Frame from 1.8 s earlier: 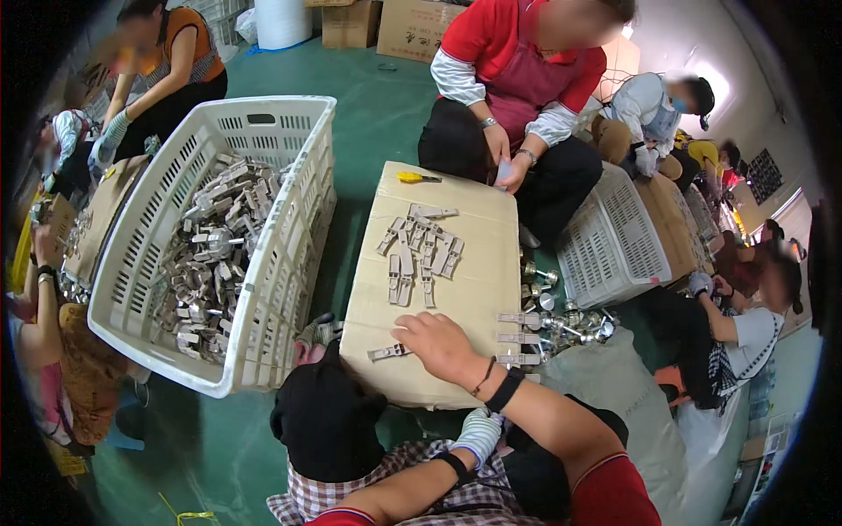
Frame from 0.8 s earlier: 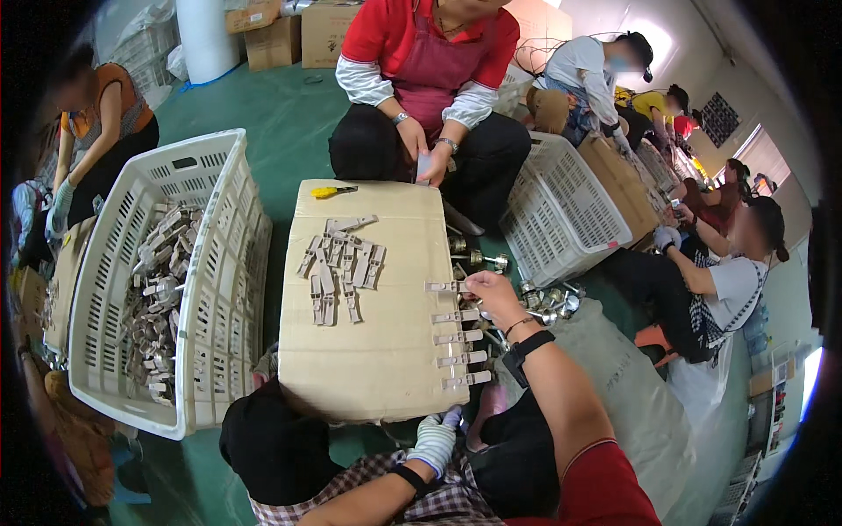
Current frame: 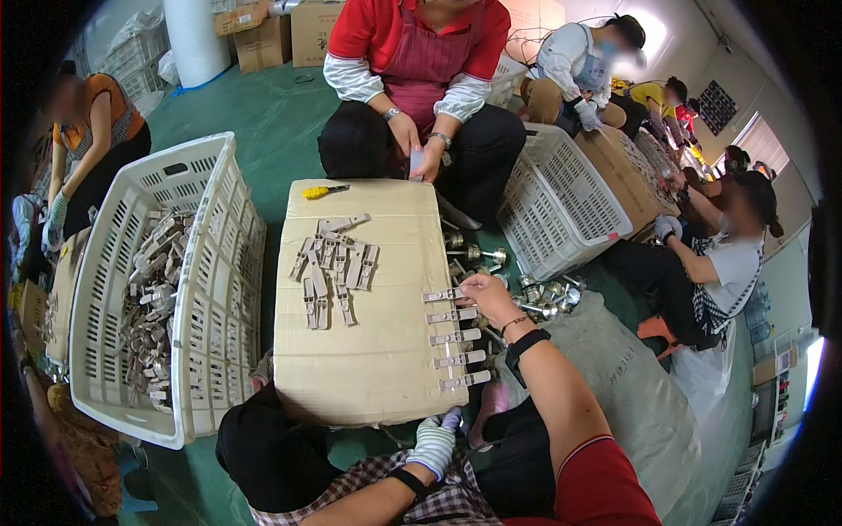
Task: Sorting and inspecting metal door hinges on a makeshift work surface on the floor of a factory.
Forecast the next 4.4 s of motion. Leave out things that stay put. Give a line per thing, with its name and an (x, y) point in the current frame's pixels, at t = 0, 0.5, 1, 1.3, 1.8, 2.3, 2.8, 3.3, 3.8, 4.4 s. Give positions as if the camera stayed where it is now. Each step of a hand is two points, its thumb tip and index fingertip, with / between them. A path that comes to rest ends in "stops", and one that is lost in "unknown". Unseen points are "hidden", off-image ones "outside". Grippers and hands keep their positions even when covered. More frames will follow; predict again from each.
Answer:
silver metal hinge: (368, 267) (368, 267) (368, 267) (368, 267) (368, 267) (368, 267) (368, 267) (370, 267) (375, 299) (441, 264)
right hand: (461, 288)/(460, 288) (460, 288)/(459, 287) (459, 287)/(457, 287) (459, 288)/(458, 288) (459, 290)/(459, 292) (458, 289)/(458, 290) (460, 283)/(463, 276) (385, 288)/(369, 277) (384, 286)/(374, 284) (458, 261)/(453, 259)

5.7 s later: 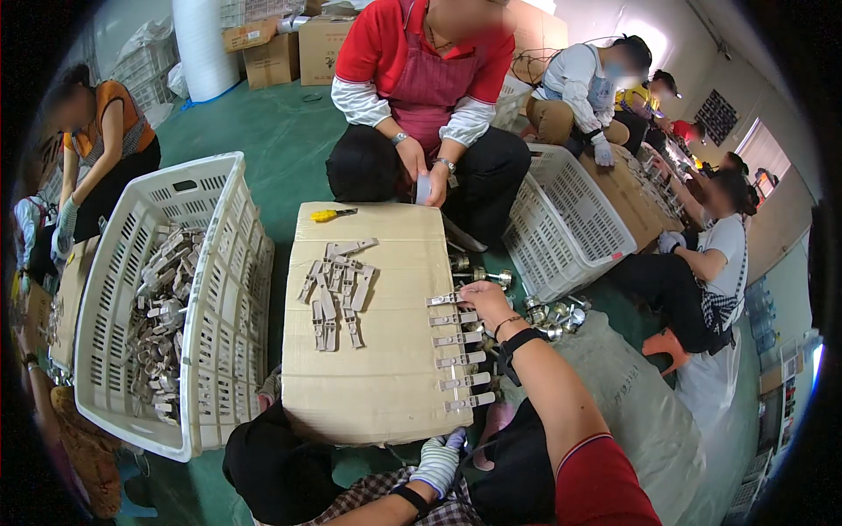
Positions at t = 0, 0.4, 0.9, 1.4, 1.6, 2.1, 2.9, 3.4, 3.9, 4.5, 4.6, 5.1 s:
right hand: (459, 291)/(459, 291) (460, 292)/(459, 293) (458, 293)/(458, 293) (459, 295)/(459, 296) (460, 296)/(461, 298) (459, 296)/(460, 301) (420, 340)/(435, 300) (413, 345)/(433, 304) (462, 302)/(471, 282) (452, 390)/(447, 380) (444, 394)/(441, 385) (461, 390)/(461, 388)

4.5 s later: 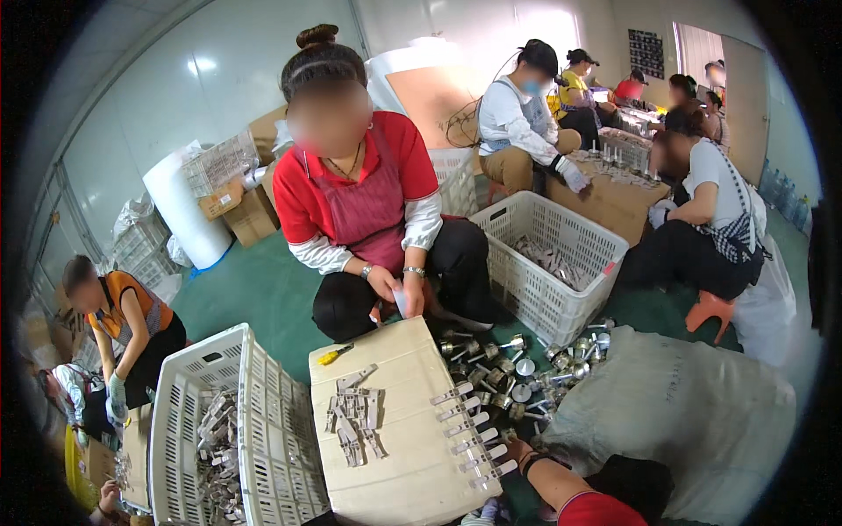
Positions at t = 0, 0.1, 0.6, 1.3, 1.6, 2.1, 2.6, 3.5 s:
round metal fixture with stem: hidden hidden hidden (572, 391) (539, 448) (497, 481) stops
right hand: (515, 456)/(509, 448) (509, 461)/(505, 454) (526, 452)/(526, 450) (578, 405)/(574, 377) (550, 463)/(544, 421) (507, 498)/(495, 459) (509, 502)/(491, 472) (508, 500)/(489, 469)

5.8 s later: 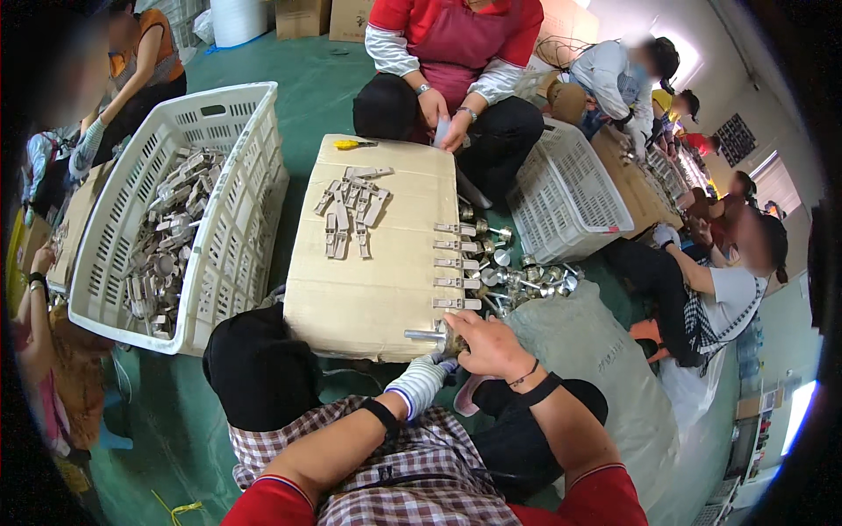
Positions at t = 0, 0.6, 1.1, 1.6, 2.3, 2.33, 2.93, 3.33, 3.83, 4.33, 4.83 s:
round metal fixture with stem: (450, 338) (444, 328) (443, 334) (446, 340) (446, 344) (446, 344) (448, 329) (452, 320) (447, 315) stops
left hand: (457, 362)/(460, 360) (448, 326)/(448, 329) (443, 368)/(436, 314) (448, 364)/(435, 313) (453, 371)/(432, 321) (453, 371)/(433, 321) (462, 350)/(435, 311) (466, 329)/(432, 308) (453, 330)/(433, 305) (455, 323)/(428, 306) (456, 315)/(434, 295)
right hand: (465, 353)/(451, 316) (466, 347)/(447, 321) (459, 342)/(443, 319) (460, 348)/(449, 315) (468, 329)/(470, 334) (467, 329)/(469, 334) (467, 332)/(467, 339) (468, 332)/(474, 329) (450, 343)/(456, 306) (450, 339)/(452, 305) (447, 337)/(451, 304)

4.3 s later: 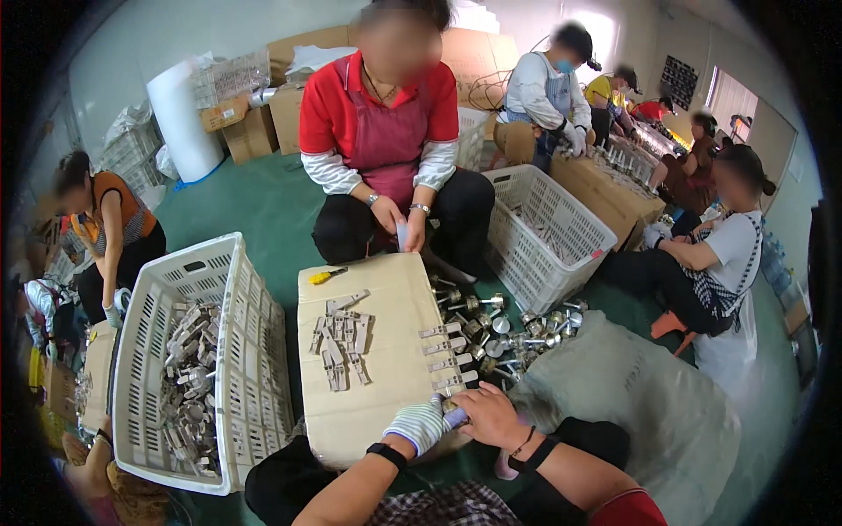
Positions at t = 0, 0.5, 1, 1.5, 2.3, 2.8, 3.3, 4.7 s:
round metal fixture with stem: (451, 409) (449, 406) (452, 407) (455, 403) (446, 395) (442, 392) (442, 384) (440, 365)
left hand: (461, 415)/(436, 404) (459, 409)/(437, 395) (433, 398)/(427, 397) (428, 417)/(426, 404) (430, 407)/(424, 401) (427, 400)/(420, 399) (426, 390)/(421, 391) (449, 386)/(419, 374)
right hand: (463, 428)/(454, 400) (458, 428)/(453, 400) (464, 422)/(458, 391) (466, 416)/(459, 387) (458, 402)/(455, 385) (455, 409)/(442, 372) (454, 400)/(439, 365) (444, 373)/(434, 357)

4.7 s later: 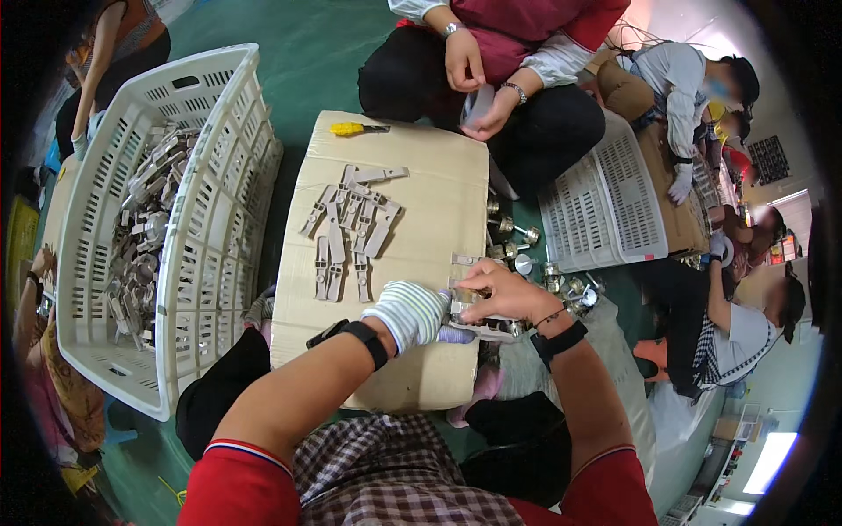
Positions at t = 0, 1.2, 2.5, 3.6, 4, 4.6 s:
silver metal hinge: (472, 260) (472, 260) (475, 239) (478, 205) (478, 194) (477, 178)
round metal fixture with stem: (463, 305) (468, 277) (476, 256) (476, 217) (479, 203) (478, 183)
left hand: (466, 339)/(432, 302) (451, 320)/(433, 263) (479, 277)/(463, 244) (481, 238)/(456, 215) (479, 207)/(467, 197) (481, 210)/(448, 191)
right hand: (465, 321)/(458, 289) (469, 296)/(473, 248) (470, 241)/(472, 225) (481, 229)/(479, 199) (484, 220)/(482, 179) (479, 200)/(477, 168)

